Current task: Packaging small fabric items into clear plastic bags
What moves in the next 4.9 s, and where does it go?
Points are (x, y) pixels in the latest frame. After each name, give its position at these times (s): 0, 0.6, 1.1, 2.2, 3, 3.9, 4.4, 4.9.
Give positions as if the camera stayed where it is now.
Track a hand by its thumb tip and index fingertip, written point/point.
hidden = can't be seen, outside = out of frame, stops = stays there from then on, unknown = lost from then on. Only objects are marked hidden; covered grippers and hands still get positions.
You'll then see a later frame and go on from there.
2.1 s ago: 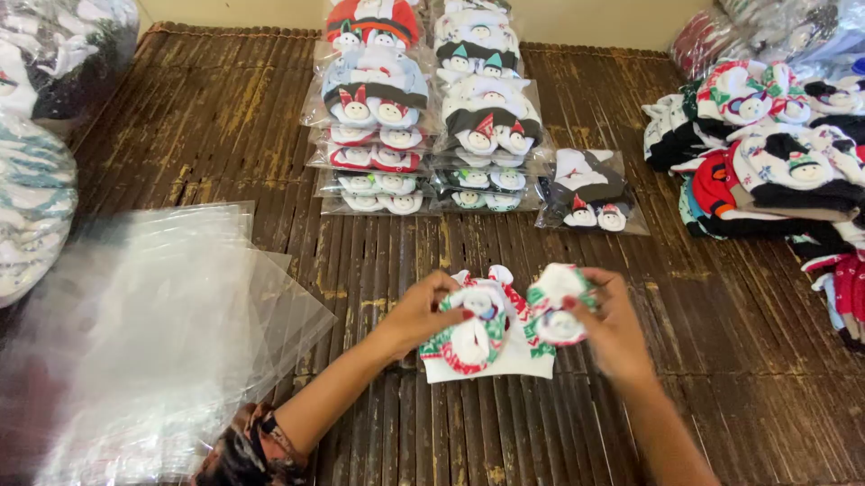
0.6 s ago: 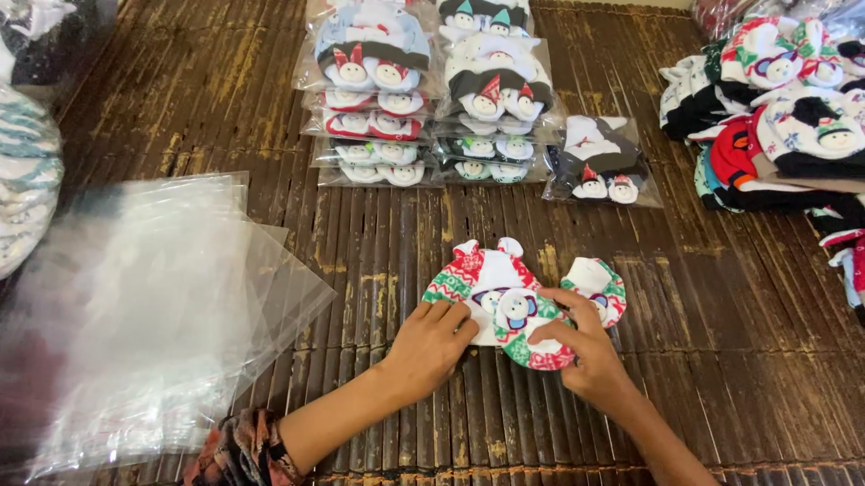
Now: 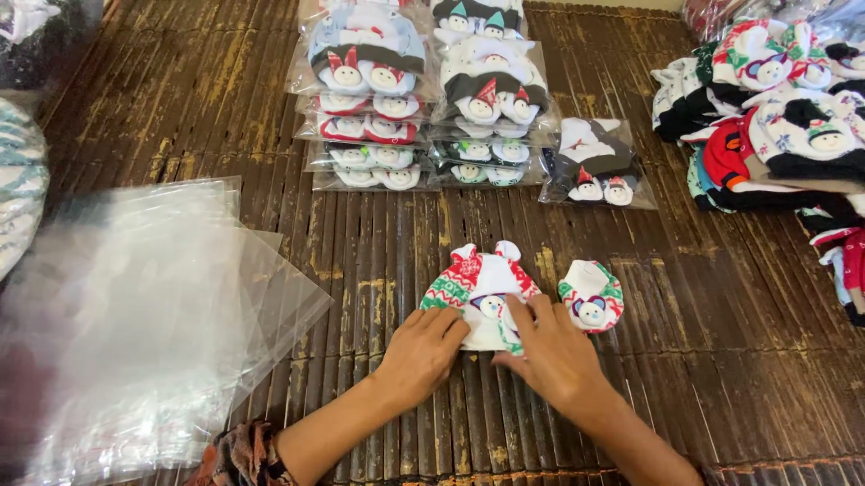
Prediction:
white baby hat with red and green pattern: (482, 296) (489, 290) (489, 280) (492, 281) (492, 284) (487, 281) (479, 282) (483, 272)
red and green patterned bootie: (511, 328) (520, 343) (495, 339) (479, 341) (469, 342) (465, 345) (472, 345) (480, 344)
red and green patterned bootie: (591, 297) (591, 297) (591, 297) (591, 297) (591, 297) (591, 297) (574, 289) (539, 328)
left hand: (454, 341)/(460, 327) (460, 324)/(462, 314) (460, 313)/(460, 302) (461, 334)/(465, 317) (452, 334)/(467, 319) (444, 331)/(463, 317) (489, 333)/(497, 317) (492, 301)/(495, 298)
right hand: (501, 358)/(513, 292) (529, 366)/(536, 349) (503, 348)/(509, 350) (512, 351)/(504, 341) (476, 369)/(474, 351) (507, 351)/(499, 341) (574, 321)/(575, 283) (544, 346)/(539, 334)

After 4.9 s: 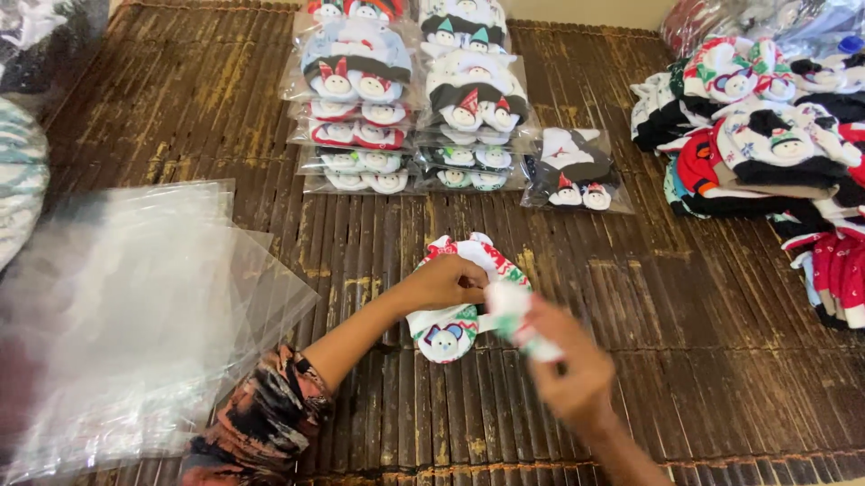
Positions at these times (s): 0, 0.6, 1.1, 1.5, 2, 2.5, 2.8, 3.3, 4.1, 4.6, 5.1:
white baby hat with red and green pattern: (472, 273) (475, 276) (480, 271) stops
red and green patterned bootie: (443, 337) (443, 337) (443, 337) (443, 337) (443, 337) (443, 337) (443, 337) (443, 337) (456, 326) stops
red and green patterned bootie: (520, 321) (506, 325) (512, 328) (514, 328) (504, 330) (503, 329) (503, 333) (503, 326) (512, 325) (499, 330) (495, 330)
clear plastic bag: (249, 304) (249, 304) (249, 304) (249, 304) (249, 304) (249, 304) (249, 304) (249, 304) (249, 304) (256, 303) (297, 265)
left hand: (480, 301)/(483, 298) (490, 307)/(494, 301) (479, 323)/(500, 301) (486, 317)/(491, 307) (483, 312)/(484, 303) (483, 311)/(482, 309) (471, 289)/(474, 287) (456, 313)/(465, 299) (453, 310)/(463, 299) (247, 324)/(242, 296) (301, 277)/(300, 280)
right hand: (528, 341)/(523, 330) (511, 353)/(497, 317) (543, 334)/(530, 316) (531, 317)/(525, 297) (511, 351)/(501, 325) (495, 349)/(490, 328) (527, 330)/(520, 317) (499, 344)/(499, 328) (463, 345)/(461, 326) (499, 340)/(495, 329) (487, 336)/(476, 318)

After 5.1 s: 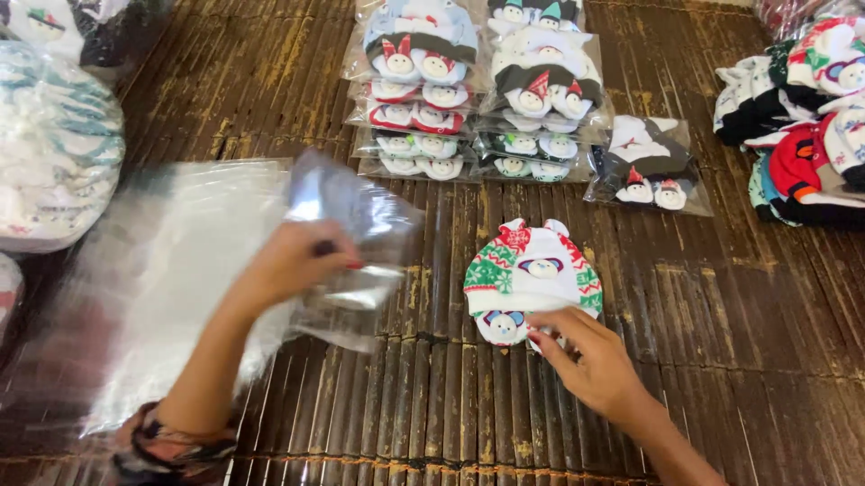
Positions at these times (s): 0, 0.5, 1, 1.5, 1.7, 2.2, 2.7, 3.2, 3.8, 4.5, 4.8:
white baby hat with red and green pattern: (534, 271) (534, 271) (534, 271) (536, 281) (554, 294) (597, 400) (540, 334) (541, 339) (540, 330) (512, 325) (528, 295)
red and green patterned bootie: (501, 325) (501, 325) (501, 325) (493, 334) (511, 356) (514, 380) (517, 406) (520, 410) (527, 403) (499, 403) (501, 371)
red and green patterned bootie: (546, 335) (557, 341) (557, 341) (544, 348) (573, 364) (572, 382) (572, 400) (574, 397) (576, 394) (553, 384) (542, 366)
clear plastic bag: (349, 250) (471, 240) (490, 249) (478, 252) (475, 246) (486, 254) (483, 248) (484, 255) (483, 248) (486, 256) (515, 264)
left hand: (351, 261)/(350, 264) (537, 355)/(524, 288) (491, 309)/(479, 301) (489, 305)/(488, 304) (493, 309)/(498, 303) (503, 286)/(517, 277) (499, 290)/(526, 270) (519, 291)/(542, 260) (521, 323)/(538, 277) (521, 319)/(539, 280) (520, 348)/(539, 306)
right hand: (537, 341)/(527, 320) (543, 289)/(547, 293) (578, 299)/(579, 300) (563, 293)/(564, 283) (582, 308)/(586, 287) (654, 404)/(664, 385) (580, 339)/(584, 313) (511, 346)/(514, 311) (588, 345)/(590, 324) (546, 334)/(540, 316) (566, 338)/(573, 312)

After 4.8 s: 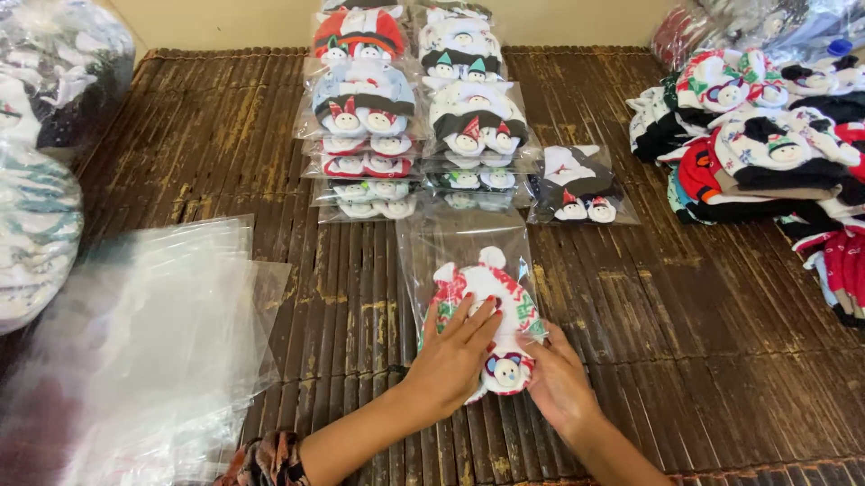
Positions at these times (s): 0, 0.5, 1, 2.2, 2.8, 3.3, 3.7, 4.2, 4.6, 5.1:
white baby hat with red and green pattern: (484, 308) (498, 320) (496, 308) (509, 318) (503, 306) (495, 271) stops
red and green patterned bootie: (470, 383) (478, 388) (476, 369) (484, 381) (481, 360) (479, 343) (477, 329) (474, 329) (472, 333) (474, 317)
red and green patterned bootie: (507, 373) (523, 382) (520, 369) (529, 382) (534, 356) (521, 324) (519, 326) (516, 325) (515, 331) (521, 314)
clear plastic bag: (469, 281) (487, 284) (485, 277) (504, 308) (504, 305) (496, 295) (501, 306) (495, 306) (498, 314) (500, 303)
left hand: (484, 358)/(494, 316) (480, 421)/(479, 314) (452, 371)/(462, 322) (475, 385)/(475, 342) (485, 370)/(516, 337) (491, 374)/(515, 341) (461, 349)/(457, 301) (438, 336)/(419, 298) (426, 338)/(423, 323) (435, 325)/(432, 325)
right hand: (527, 343)/(531, 319) (542, 363)/(555, 315) (555, 362)/(542, 315) (582, 395)/(565, 362) (488, 398)/(495, 367) (468, 361)/(483, 309) (547, 428)/(535, 432) (556, 321)/(552, 325) (569, 331)/(565, 338) (571, 318)/(569, 320)

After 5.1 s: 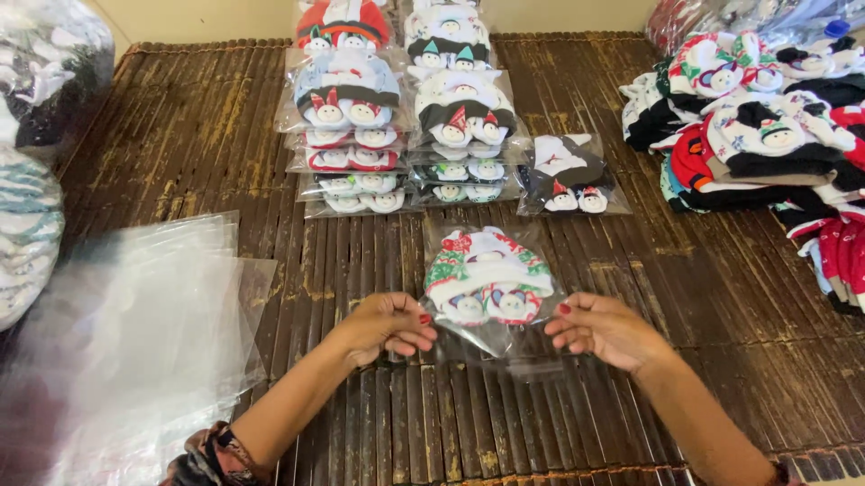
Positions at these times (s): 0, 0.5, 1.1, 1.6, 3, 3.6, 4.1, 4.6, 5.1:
white baby hat with red and green pattern: (488, 262) (493, 243) (487, 265) (482, 254) (585, 216) (594, 165) (573, 156) (579, 149) (565, 146)
red and green patterned bootie: (465, 308) (465, 302) (466, 317) (463, 294) (572, 280) (581, 212) (555, 189) (559, 181) (551, 187)
red and green patterned bootie: (512, 304) (512, 301) (508, 315) (507, 290) (612, 267) (620, 206) (592, 184) (597, 176) (585, 182)
clear plastic bag: (491, 293) (494, 260) (489, 293) (486, 270) (586, 236) (592, 178) (573, 165) (579, 158) (568, 157)
left hand: (426, 317)/(423, 317) (419, 313)/(420, 316) (431, 355)/(447, 327) (418, 311)/(422, 312) (562, 261)/(568, 242) (526, 241)/(531, 236) (543, 259)/(551, 256) (538, 182)/(530, 188) (532, 207)/(504, 201)
right hand: (564, 307)/(562, 309) (560, 305)/(556, 307) (551, 341)/(536, 336) (558, 312)/(554, 306) (642, 244)/(646, 226) (649, 192)/(656, 179) (626, 183)/(630, 167) (632, 173)/(638, 159) (633, 192)/(636, 169)

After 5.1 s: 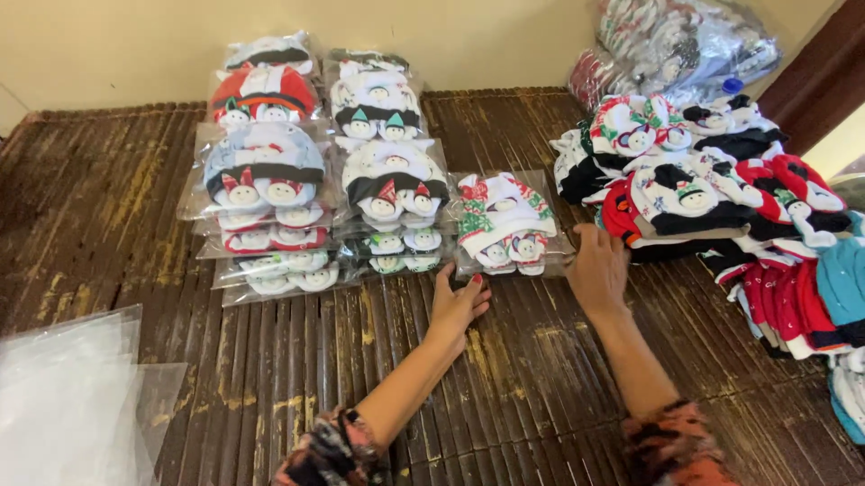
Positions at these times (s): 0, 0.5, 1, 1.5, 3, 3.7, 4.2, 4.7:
stack of colorful baby hats: (676, 223) (680, 221) (678, 228) (689, 305) (703, 401) stops
white and black snowman hat with booties: (691, 196) (693, 196) (690, 200) (711, 273) (750, 340) (414, 448) (417, 411) (416, 400)
left hand: (474, 276)/(447, 266) (472, 334)/(462, 293) (464, 335)/(459, 295) (460, 325)/(456, 291) (443, 382)/(447, 340) (410, 398)/(407, 385) (395, 399)/(389, 346) (381, 387)/(367, 343)
right hand: (574, 252)/(574, 229) (613, 249)/(600, 217) (600, 255)/(605, 247) (595, 323)/(600, 321) (802, 339)/(773, 297) (460, 451)/(431, 405) (455, 371)/(471, 356) (478, 377)/(467, 361)

